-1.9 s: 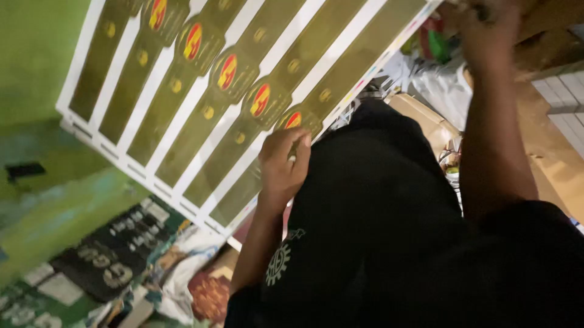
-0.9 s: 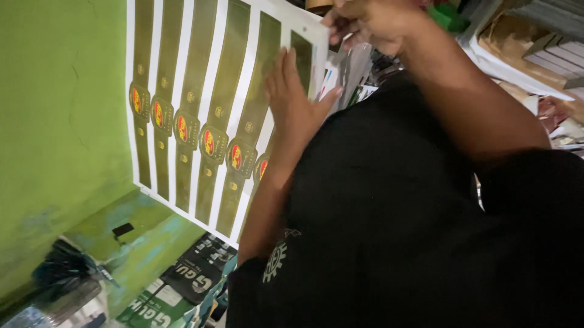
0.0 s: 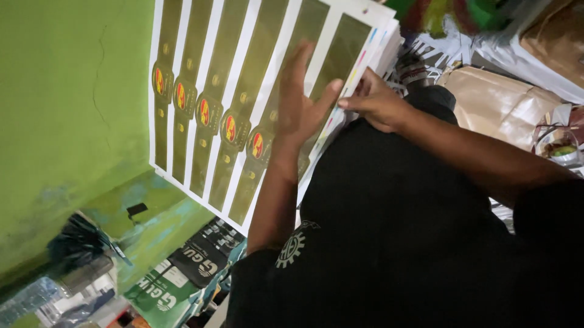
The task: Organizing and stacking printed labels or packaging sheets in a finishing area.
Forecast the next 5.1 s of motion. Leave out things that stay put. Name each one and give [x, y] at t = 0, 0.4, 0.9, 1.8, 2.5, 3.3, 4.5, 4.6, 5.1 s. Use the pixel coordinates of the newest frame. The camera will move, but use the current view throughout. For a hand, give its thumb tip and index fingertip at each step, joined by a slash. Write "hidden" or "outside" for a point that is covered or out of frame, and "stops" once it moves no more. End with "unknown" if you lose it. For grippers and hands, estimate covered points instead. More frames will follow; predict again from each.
stack of printed label sheets: [233, 111] [219, 120] [213, 126] [216, 127] [217, 126] [218, 129] [232, 113] [231, 115] [222, 118]
bundle of olive-green label strips: hidden hidden hidden hidden hidden [291, 162] [287, 162] [290, 163] [298, 151]
left hand: [338, 84]/[307, 43] [316, 119]/[296, 99] [318, 123]/[288, 101] [323, 124]/[294, 101] [298, 95]/[289, 71] [294, 99]/[283, 76] [305, 51]/[297, 80] [307, 47]/[294, 79] [309, 61]/[305, 78]
right hand: [341, 104]/[338, 72] [336, 87]/[336, 71] [338, 96]/[334, 82] [320, 105]/[319, 84] [318, 93]/[315, 83] [336, 108]/[327, 86] [328, 102]/[328, 86] [381, 36]/[359, 40] [350, 20]/[346, 21]

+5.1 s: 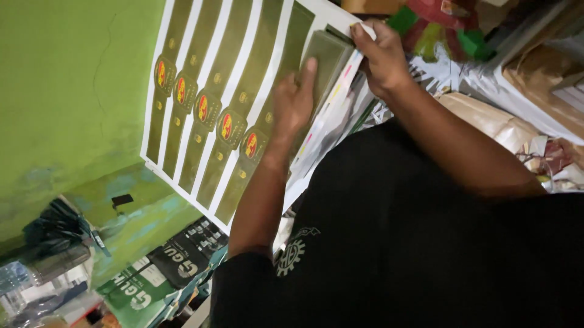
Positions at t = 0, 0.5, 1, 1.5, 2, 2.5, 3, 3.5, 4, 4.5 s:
stack of printed label sheets: [224, 111] [221, 108] [223, 113] [229, 113] [224, 118] [220, 121] [214, 120] [207, 116] [211, 123] [213, 125]
bundle of olive-green label strips: [294, 150] [293, 145] [288, 157] [289, 163] [283, 166] [281, 168] [276, 167] [275, 165] [282, 168] [286, 167]
left hand: [313, 64]/[307, 82] [313, 62]/[312, 81] [315, 59]/[318, 78] [314, 56]/[322, 67] [315, 55]/[322, 70] [308, 61]/[314, 76] [297, 57]/[315, 73] [297, 63]/[305, 83] [302, 67]/[303, 93] [304, 72]/[307, 90]
right hand: [354, 31]/[350, 33] [359, 26]/[354, 31] [339, 78]/[349, 52] [319, 106]/[344, 66] [329, 105]/[342, 69] [327, 109]/[331, 83] [331, 108]/[323, 86] [356, 72]/[352, 63] [350, 9]/[365, 29] [336, 12]/[359, 17]

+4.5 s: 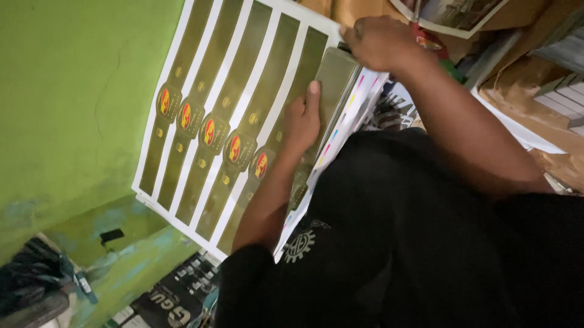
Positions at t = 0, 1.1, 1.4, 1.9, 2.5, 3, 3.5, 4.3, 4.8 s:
stack of printed label sheets: [230, 135] [194, 234] stops
bundle of olive-green label strips: [299, 178] [300, 171] [293, 183] [297, 184] [292, 188] [294, 178] [289, 173] [282, 179] [290, 176]
left hand: [317, 83]/[316, 103] [281, 116]/[296, 118] [303, 130]/[309, 118] [296, 156]/[277, 128] [292, 161]/[273, 132] [316, 164]/[271, 150] [290, 170]/[274, 148] [284, 153]/[285, 149] [294, 134]/[295, 135]
right hand: [344, 30]/[362, 36] [333, 170]/[316, 135] [305, 175]/[304, 134] [326, 178]/[315, 159] [322, 178]/[308, 170] [284, 172]/[288, 157] [335, 185]/[319, 182] [305, 207]/[300, 198] [283, 215]/[279, 184]

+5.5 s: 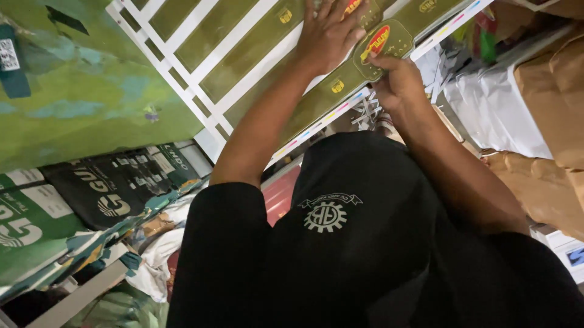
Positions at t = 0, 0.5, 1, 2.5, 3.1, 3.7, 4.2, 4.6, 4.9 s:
bundle of olive-green label strips: [381, 47] [379, 48] [389, 90] hidden [362, 31] [375, 59] [363, 75] [349, 80] [352, 78]
left hand: [362, 30]/[366, 0] [359, 33]/[366, 1] [356, 30]/[350, 24] [340, 74]/[313, 58] [259, 71]/[247, 71] [246, 113]/[223, 122] [241, 124]/[241, 134] [232, 115]/[232, 120] [231, 117]/[228, 115]
right hand: [373, 57]/[374, 44] [382, 45]/[377, 32] [394, 99]/[400, 68] unknown

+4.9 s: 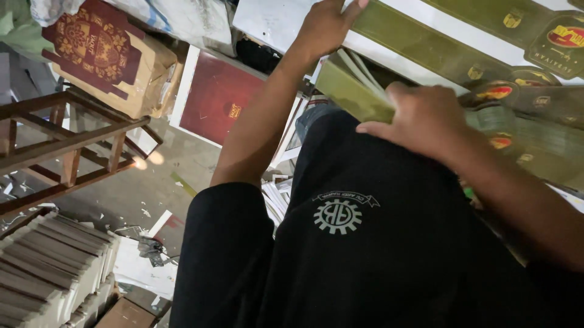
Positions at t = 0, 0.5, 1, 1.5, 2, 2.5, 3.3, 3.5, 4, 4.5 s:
bundle of olive-green label strips: [497, 135] [506, 134] [511, 130] [493, 136] outside [565, 47] [573, 36] [564, 41] [559, 51] [561, 43]
left hand: [366, 2]/outside [349, 37]/[338, 17] [363, 101]/[368, 76] [366, 91]/[377, 71] [425, 26]/outside [441, 7]/outside [520, 58]/outside [521, 58]/outside [523, 63]/[557, 21] outside
right hand: [361, 135]/[397, 109] [371, 133]/[403, 107] [451, 121]/[492, 65] [487, 152]/[508, 136] outside [548, 89]/outside [535, 72]/outside [531, 67]/outside [583, 111]/outside outside

